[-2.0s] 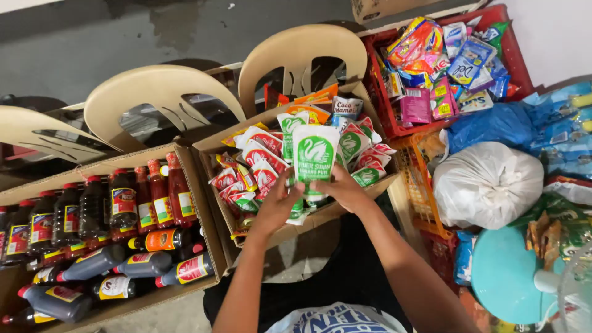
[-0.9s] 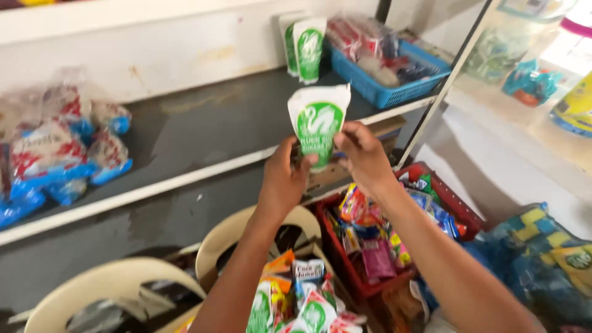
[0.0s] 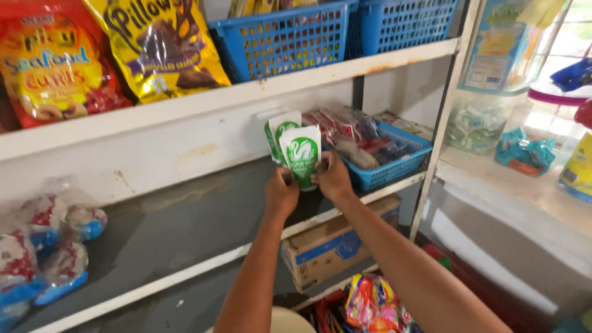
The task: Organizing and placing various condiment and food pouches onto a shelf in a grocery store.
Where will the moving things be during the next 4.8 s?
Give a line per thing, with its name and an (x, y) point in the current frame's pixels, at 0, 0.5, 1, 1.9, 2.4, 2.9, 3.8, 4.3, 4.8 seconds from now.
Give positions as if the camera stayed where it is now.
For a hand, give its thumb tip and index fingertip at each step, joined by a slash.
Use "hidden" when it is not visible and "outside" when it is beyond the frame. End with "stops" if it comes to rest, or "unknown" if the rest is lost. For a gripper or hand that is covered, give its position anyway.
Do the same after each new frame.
large green and white Silver Swan vinegar pouch: (302, 157) (301, 153) (298, 152) (300, 145) (298, 144) (291, 148) hidden hidden hidden
left hand: (297, 178)/(290, 173) (297, 174)/(290, 170) (299, 185)/(298, 179) (303, 186)/(296, 172) (301, 184)/(293, 171) (293, 196)/(291, 193) outside outside outside
right hand: (318, 165)/(317, 159) (314, 167)/(323, 155) (310, 176)/(313, 171) (312, 174)/(311, 163) (311, 173)/(312, 163) (309, 180)/(310, 180) outside outside outside

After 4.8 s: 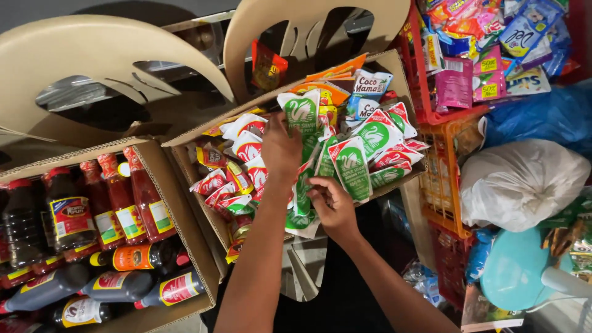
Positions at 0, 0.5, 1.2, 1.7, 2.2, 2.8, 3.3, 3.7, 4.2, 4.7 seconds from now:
large green and white Silver Swan vinegar pouch: (301, 120) (276, 145) (259, 188) (273, 197) (276, 209) (296, 197) (312, 198) (330, 167) outside hidden
left hand: (295, 127)/(281, 115) (271, 156)/(269, 157) (253, 190)/(269, 179) (278, 199)/(277, 189) (251, 188)/(260, 182) (317, 216)/(303, 186) (292, 231)/(262, 191) (315, 204)/(306, 167) (472, 57)/outside outside
right hand: (312, 193)/(310, 182) (310, 189)/(308, 178) (274, 228)/(273, 188) (292, 216)/(289, 199) (293, 233)/(290, 217) (289, 238)/(298, 198) (306, 218)/(309, 190) (327, 199)/(334, 140) (485, 56)/outside outside

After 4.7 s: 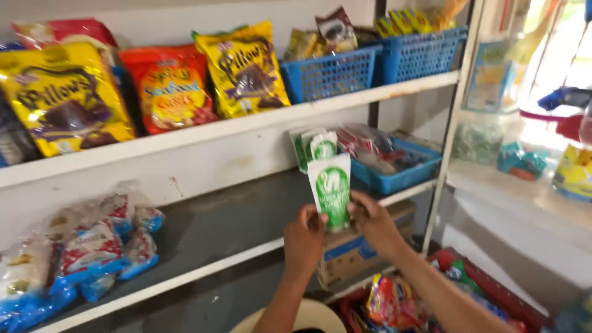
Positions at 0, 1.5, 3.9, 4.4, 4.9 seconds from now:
large green and white Silver Swan vinegar pouch: (332, 192) (338, 158) hidden hidden hidden
left hand: (325, 214)/(320, 214) (329, 179)/(321, 172) (316, 282)/(310, 280) outside outside
right hand: (349, 206)/(344, 197) (344, 183)/(353, 179) (328, 303)/(330, 295) outside outside

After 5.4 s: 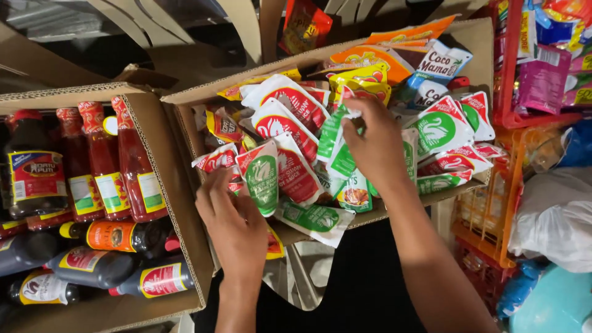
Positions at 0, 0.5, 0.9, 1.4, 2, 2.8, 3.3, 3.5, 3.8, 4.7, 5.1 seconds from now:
small green vinegar pouch with red corner: (337, 137) (339, 171) (296, 162) (311, 180) (311, 180) (311, 180) (311, 180) (311, 180) hidden hidden hidden
small green vinegar pouch with red corner: (407, 157) (407, 157) (407, 157) (382, 161) (310, 165) (245, 144) stops
bunch of red and white sauce pouches: (457, 160) (457, 160) (457, 160) (457, 160) (457, 160) (457, 160) (426, 167) (397, 164) (332, 177) (307, 163) (307, 163)
small green sauce pouch with food picture: (355, 192) (355, 192) (355, 192) (355, 192) (355, 192) (386, 167) (376, 175) (332, 176) (305, 174) (314, 171) (296, 169)
small green vinegar pouch with red corner: (442, 182) (442, 182) (442, 182) (442, 182) (442, 182) (442, 182) (400, 198) (383, 202) (352, 210) (282, 226) (282, 226)
blue and white Coco Mama pouch: hidden hidden hidden hidden hidden hidden hidden (441, 137) (441, 137) (441, 137) (417, 153)
left hand: (242, 192)/(230, 170) (333, 196)/(306, 143) (298, 188)/(283, 163) (361, 192)/(372, 145) (296, 185)/(306, 145) (391, 197)/(387, 158) (352, 192)/(353, 173) (315, 195)/(309, 177) (300, 193)/(288, 170) (329, 209)/(312, 187) (293, 199)/(294, 169)
right hand: (343, 123)/(349, 102) (362, 190)/(363, 177) (398, 166)/(400, 155) (371, 179)/(395, 148) (419, 167)/(425, 147) (447, 180)/(482, 159) (422, 197)/(435, 183) (391, 208)/(400, 192) (329, 223)/(331, 210) (357, 193)/(366, 173) (398, 166)/(431, 147)

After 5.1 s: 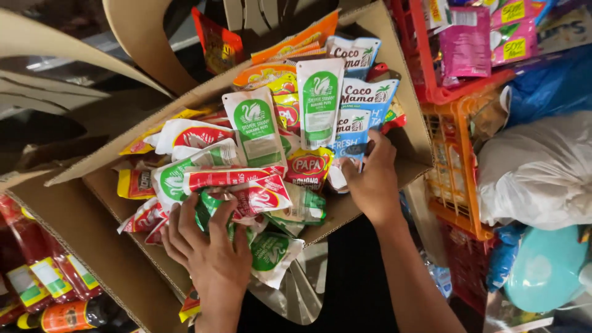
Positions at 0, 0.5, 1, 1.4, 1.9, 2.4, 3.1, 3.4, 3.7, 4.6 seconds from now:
small green sauce pouch with food picture: (216, 207) (212, 225) (210, 241) stops
blue and white Coco Mama pouch: (350, 146) (352, 157) (372, 172) (329, 210) hidden hidden hidden hidden hidden hidden
left hand: (240, 227)/(226, 200) (247, 245)/(213, 228) (354, 244)/(313, 190) (319, 226)/(306, 200) (382, 19)/outside unknown
right hand: (344, 159)/(371, 130) (347, 156)/(354, 141) (370, 180)/(377, 168) (358, 186)/(354, 173) (458, 22)/outside unknown

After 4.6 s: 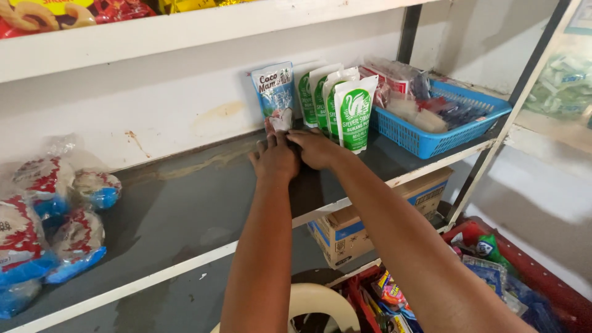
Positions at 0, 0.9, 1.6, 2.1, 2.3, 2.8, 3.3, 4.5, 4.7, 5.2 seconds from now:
left hand: (289, 151)/(278, 130) (289, 154)/(283, 147) outside outside outside outside outside outside outside outside
right hand: (304, 150)/(287, 135) (312, 155)/(298, 149) outside outside outside outside outside outside outside outside

